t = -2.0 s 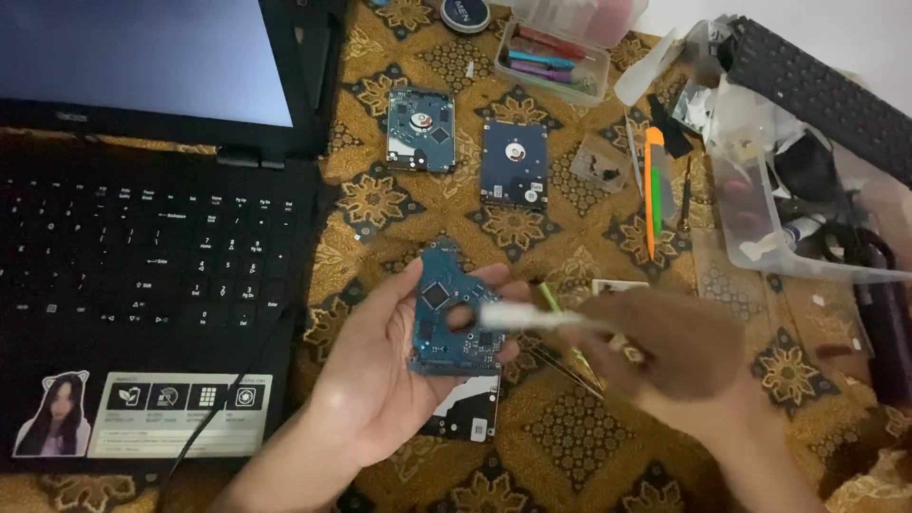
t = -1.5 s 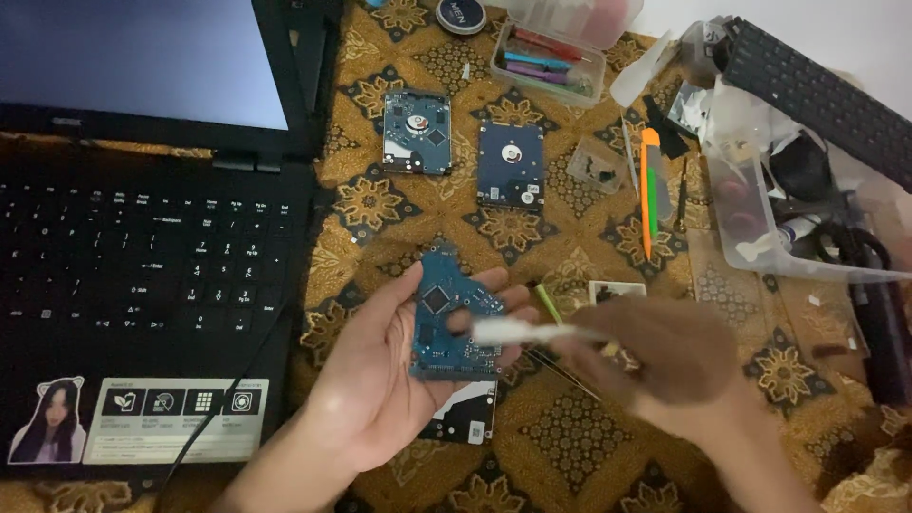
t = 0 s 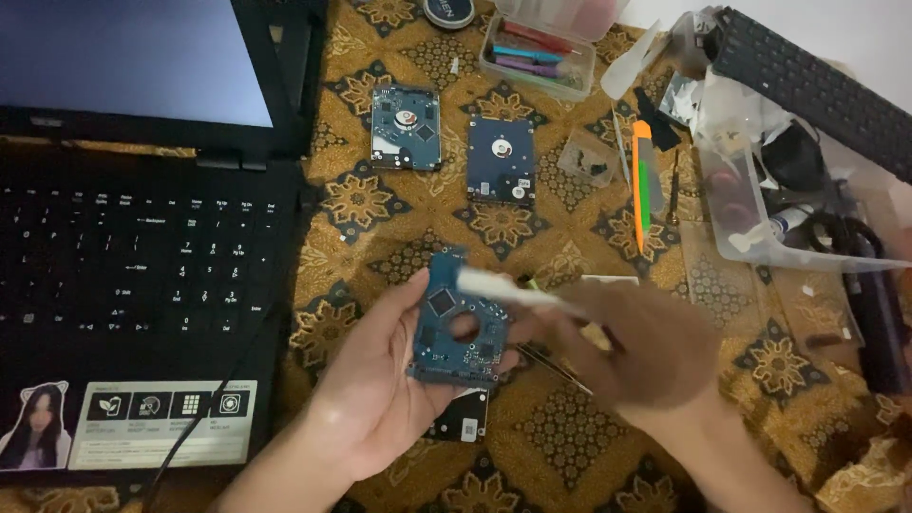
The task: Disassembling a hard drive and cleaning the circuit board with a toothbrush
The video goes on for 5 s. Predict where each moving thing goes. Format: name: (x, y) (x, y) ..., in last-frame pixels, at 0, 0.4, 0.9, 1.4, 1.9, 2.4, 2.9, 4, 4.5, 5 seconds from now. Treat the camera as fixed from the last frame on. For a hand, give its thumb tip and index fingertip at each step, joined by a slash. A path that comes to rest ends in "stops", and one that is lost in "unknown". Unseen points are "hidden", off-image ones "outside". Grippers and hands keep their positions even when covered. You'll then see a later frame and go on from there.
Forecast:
blue circuit board: (459, 323) (459, 321) (460, 317) (462, 319) (465, 323) (467, 322) (463, 316) (449, 305) stops
white toothbrush: (547, 301) (531, 311) (503, 351) (512, 337) (511, 348) (517, 344) (518, 349) (499, 365) (574, 332) (550, 347)
left hand: (421, 275)/(491, 275) (423, 273)/(501, 276) (424, 273)/(495, 263) (417, 270)/(493, 256) (416, 267)/(491, 254) (420, 266)/(499, 257) (412, 264)/(481, 253) (396, 265)/(474, 239) (392, 267)/(463, 239) (406, 268)/(479, 251)
right hand: (551, 306)/(529, 312) (533, 323)/(537, 317) (506, 367)/(513, 337) (515, 351)/(529, 331) (511, 370)/(519, 332) (526, 351)/(526, 341) (523, 364)/(530, 347) (501, 379)/(509, 352) (584, 339)/(592, 329) (557, 360)/(566, 347)

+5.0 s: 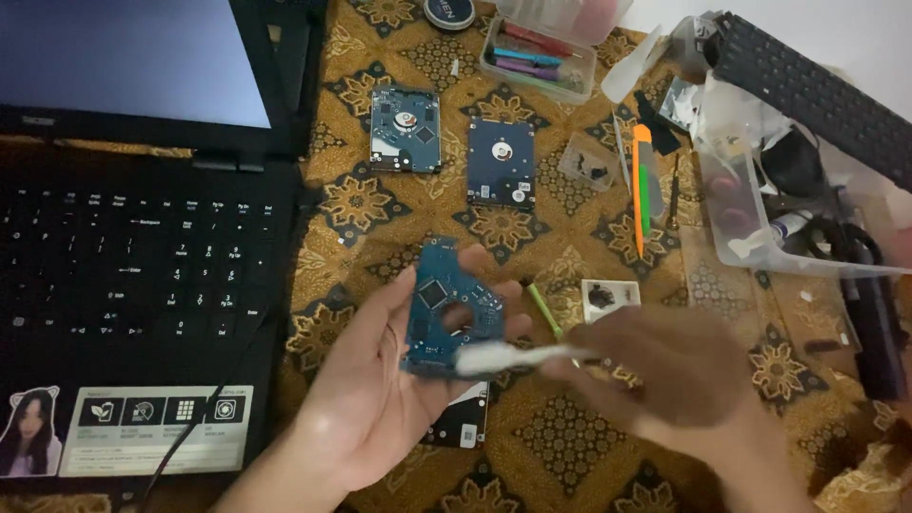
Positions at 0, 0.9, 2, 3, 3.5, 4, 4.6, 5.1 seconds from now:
blue circuit board: (449, 313) (464, 334) (468, 330) (462, 319) (402, 294) (395, 289) (397, 290) (413, 302)
white toothbrush: (550, 353) (565, 283) (504, 377) (737, 345) (665, 409) (482, 431) (484, 460) (527, 456)
left hand: (406, 273)/(480, 256) (418, 271)/(507, 269) (410, 277)/(493, 287) (462, 348)/(485, 278) (416, 324)/(404, 253) (403, 304)/(375, 238) (405, 310)/(375, 245) (425, 329)/(410, 255)
right hand: (558, 366)/(567, 353) (566, 301)/(573, 292) (507, 391)/(522, 367) (743, 364)/(754, 349) (676, 427)/(663, 411) (518, 458)/(483, 410) (511, 460)/(484, 450) (568, 459)/(535, 443)

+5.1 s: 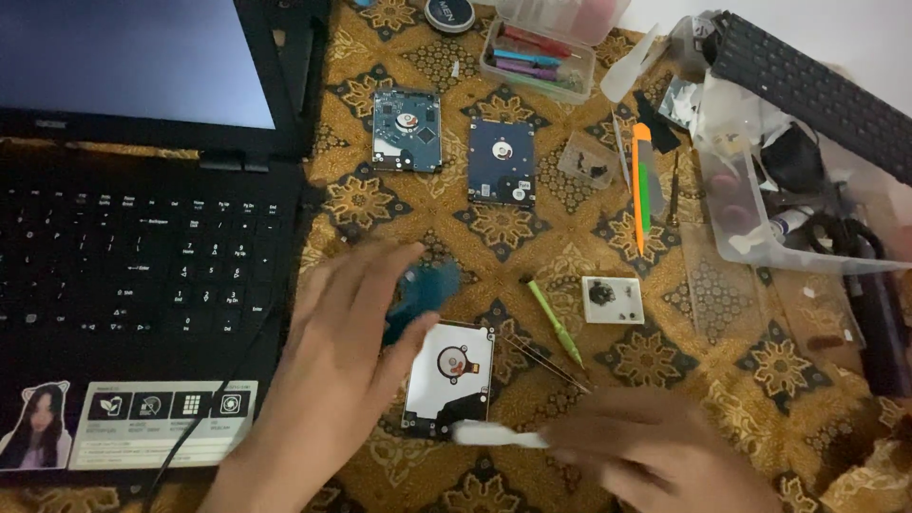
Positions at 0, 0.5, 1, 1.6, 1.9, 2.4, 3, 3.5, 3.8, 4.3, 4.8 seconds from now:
blue circuit board: (420, 294) (427, 332) (384, 328) (389, 334) (390, 333) (416, 320) (458, 371) (433, 424) (436, 437) (439, 442) (432, 378)
white toothbrush: (533, 440) (739, 332) (521, 440) (496, 447) (500, 438) (734, 324) (729, 323) (724, 332) stops
left hand: (432, 320)/(417, 247) (437, 363)/(438, 263) (405, 338)/(423, 275) (413, 339)/(421, 266) (413, 337)/(424, 270) (425, 352)/(414, 254) (449, 418)/(482, 301) (452, 478)/(517, 355) (437, 483)/(513, 317) outside/(497, 299) (411, 494)/(426, 295)
right hand: (574, 449)/(541, 433) (745, 349)/(758, 336) (571, 465)/(529, 427) (520, 460)/(485, 442) (530, 449)/(492, 426) (751, 342)/(754, 327) (751, 332)/(759, 326) (457, 475)/(432, 457) (451, 497)/(431, 428) outside/(418, 417) (409, 435)/(427, 312)

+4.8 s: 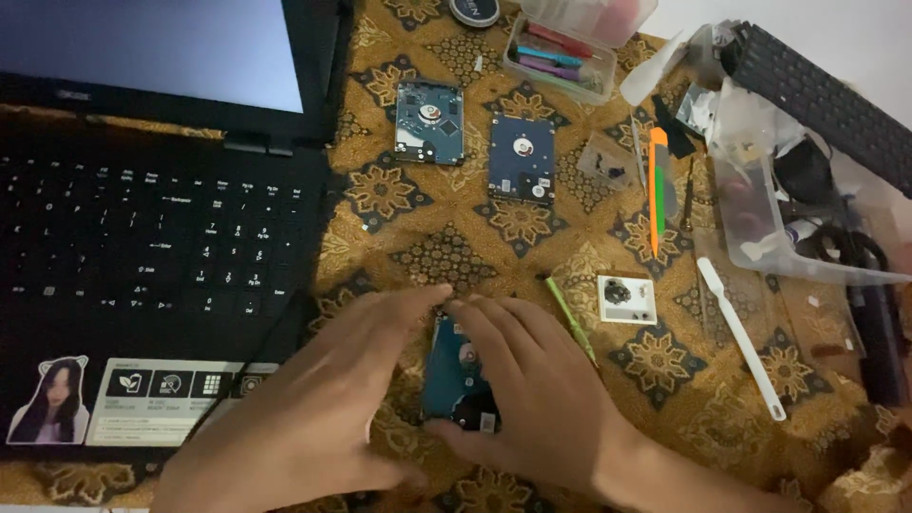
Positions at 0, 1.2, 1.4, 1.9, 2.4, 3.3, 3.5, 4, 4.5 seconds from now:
left hand: (429, 485)/(450, 288) (429, 450)/(458, 294) (417, 442)/(458, 292) (428, 440)/(461, 286) (440, 437)/(468, 295) (448, 444)/(465, 307) (444, 442)/(462, 311) stops
right hand: (427, 426)/(450, 305) (423, 439)/(449, 308) (425, 440)/(447, 307) (447, 442)/(457, 315) (482, 414)/(477, 309) (489, 410)/(488, 325) (490, 404)/(491, 324) (479, 429)/(484, 328) (474, 444)/(480, 324)

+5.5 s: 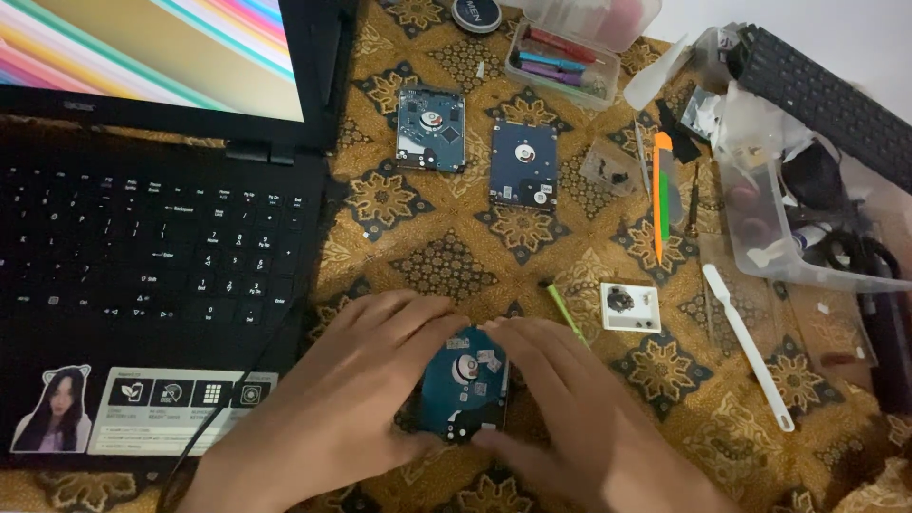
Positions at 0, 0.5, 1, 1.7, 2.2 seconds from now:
right hand: (475, 435)/(480, 325) (481, 414)/(486, 324) (481, 428)/(484, 327) (480, 453)/(483, 332) (476, 449)/(479, 327)

